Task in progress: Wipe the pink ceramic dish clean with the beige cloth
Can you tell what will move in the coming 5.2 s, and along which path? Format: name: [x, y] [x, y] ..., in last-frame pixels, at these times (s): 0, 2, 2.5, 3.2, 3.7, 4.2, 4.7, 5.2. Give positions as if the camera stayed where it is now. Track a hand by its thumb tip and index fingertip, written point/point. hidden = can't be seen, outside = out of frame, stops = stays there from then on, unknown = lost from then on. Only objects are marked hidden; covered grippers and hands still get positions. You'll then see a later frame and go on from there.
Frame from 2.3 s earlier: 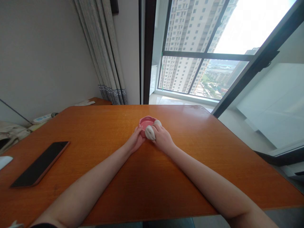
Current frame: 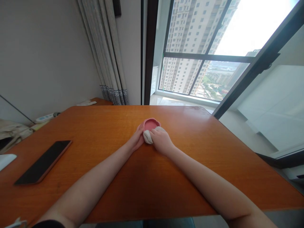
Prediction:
beige cloth: [150, 136] [158, 131] [158, 130] [166, 124] stops
left hand: [145, 125]/[148, 122] [143, 125]/[147, 122] [141, 124]/[146, 121] [145, 127]/[147, 125] [150, 130]/[147, 123] [148, 129]/[148, 126] [146, 128]/[146, 124] [149, 129]/[147, 122]
right hand: [152, 137]/[152, 138] [155, 131]/[149, 129] [156, 127]/[152, 128] [162, 123]/[159, 122] [162, 123]/[158, 122] unknown

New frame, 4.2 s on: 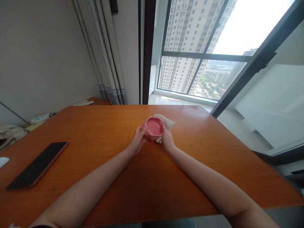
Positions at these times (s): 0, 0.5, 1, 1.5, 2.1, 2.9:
pink ceramic dish: [153, 129] [151, 128] [151, 127] [144, 127] [146, 129] [148, 129]
beige cloth: [163, 126] [163, 127] [163, 126] [155, 132] [159, 129] [160, 128]
left hand: [146, 129]/[146, 126] [144, 128]/[144, 124] [147, 129]/[145, 122] [141, 125]/[142, 122] [142, 125]/[145, 124] [144, 128]/[141, 123]

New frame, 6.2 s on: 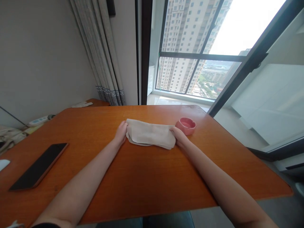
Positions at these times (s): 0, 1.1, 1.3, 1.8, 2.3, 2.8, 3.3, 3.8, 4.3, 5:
beige cloth: [150, 134] [147, 133] [147, 133] [145, 131] [142, 132] [144, 135] [151, 136] [199, 152] [203, 154] [203, 154]
right hand: [170, 128]/[167, 127] [165, 134]/[170, 134] [165, 134]/[169, 133] [166, 131]/[166, 128] [160, 142]/[157, 136] [156, 140]/[155, 133] [153, 149]/[155, 145] [200, 155]/[200, 150] [145, 147]/[135, 141] [146, 146]/[136, 139]

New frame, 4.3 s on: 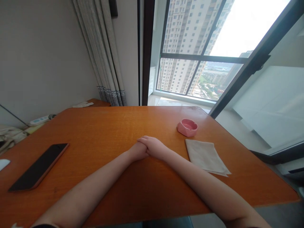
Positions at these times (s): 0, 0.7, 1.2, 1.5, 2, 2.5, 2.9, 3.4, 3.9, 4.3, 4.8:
pink ceramic dish: [188, 128] [188, 128] [188, 128] [188, 128] [187, 127] [163, 130] [150, 134] [108, 124] [110, 126] stops
beige cloth: [206, 157] [206, 157] [206, 157] [206, 157] [206, 157] [206, 157] [206, 157] [206, 157] [199, 156] [158, 156] [122, 160]
left hand: [149, 151]/[155, 147] [149, 150]/[154, 145] [149, 151]/[154, 145] [153, 149]/[154, 147] [153, 145]/[151, 147] [153, 143]/[156, 135] [154, 147]/[152, 142] [115, 129]/[112, 126] [116, 132]/[113, 128] [129, 133]/[129, 129] [137, 167]/[143, 152]
right hand: [146, 148]/[136, 142] [147, 148]/[137, 140] [147, 148]/[137, 140] [152, 144]/[144, 134] [183, 132]/[186, 130] [164, 137]/[164, 138] [154, 145]/[151, 141] [174, 133]/[175, 127] [189, 143]/[192, 146] [156, 138]/[158, 139] [163, 135]/[161, 133]

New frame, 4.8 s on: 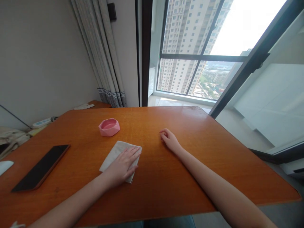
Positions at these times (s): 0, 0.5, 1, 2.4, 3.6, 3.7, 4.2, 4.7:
pink ceramic dish: [109, 127] [109, 127] [109, 127] [110, 127] [147, 136] stops
beige cloth: [121, 160] [77, 161] [78, 162] [78, 162] [78, 162] [78, 162] [84, 162] [137, 160]
left hand: [136, 167]/[142, 153] [101, 157]/[103, 146] [153, 145]/[156, 141] [115, 132]/[111, 132] [137, 141]/[138, 129] [112, 136]/[116, 130] [82, 160]/[68, 167] [132, 149]/[128, 142]
right hand: [162, 135]/[160, 133] [159, 138]/[157, 137] [150, 141]/[146, 134] [157, 129]/[155, 129] [152, 128]/[149, 127] [152, 127]/[150, 127] [153, 128]/[150, 128] [138, 154]/[130, 142]

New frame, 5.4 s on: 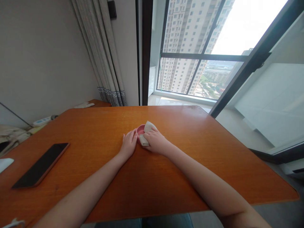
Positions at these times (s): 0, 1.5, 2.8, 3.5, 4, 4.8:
pink ceramic dish: [144, 134] [136, 132] [137, 131] [135, 130] [136, 132] [137, 134]
beige cloth: [148, 134] [141, 137] [143, 135] [142, 136] [142, 137] [142, 141]
left hand: [136, 134]/[137, 130] [133, 133]/[130, 123] [137, 135]/[131, 125] [135, 132]/[129, 121] [135, 135]/[129, 124] [135, 135]/[132, 123]

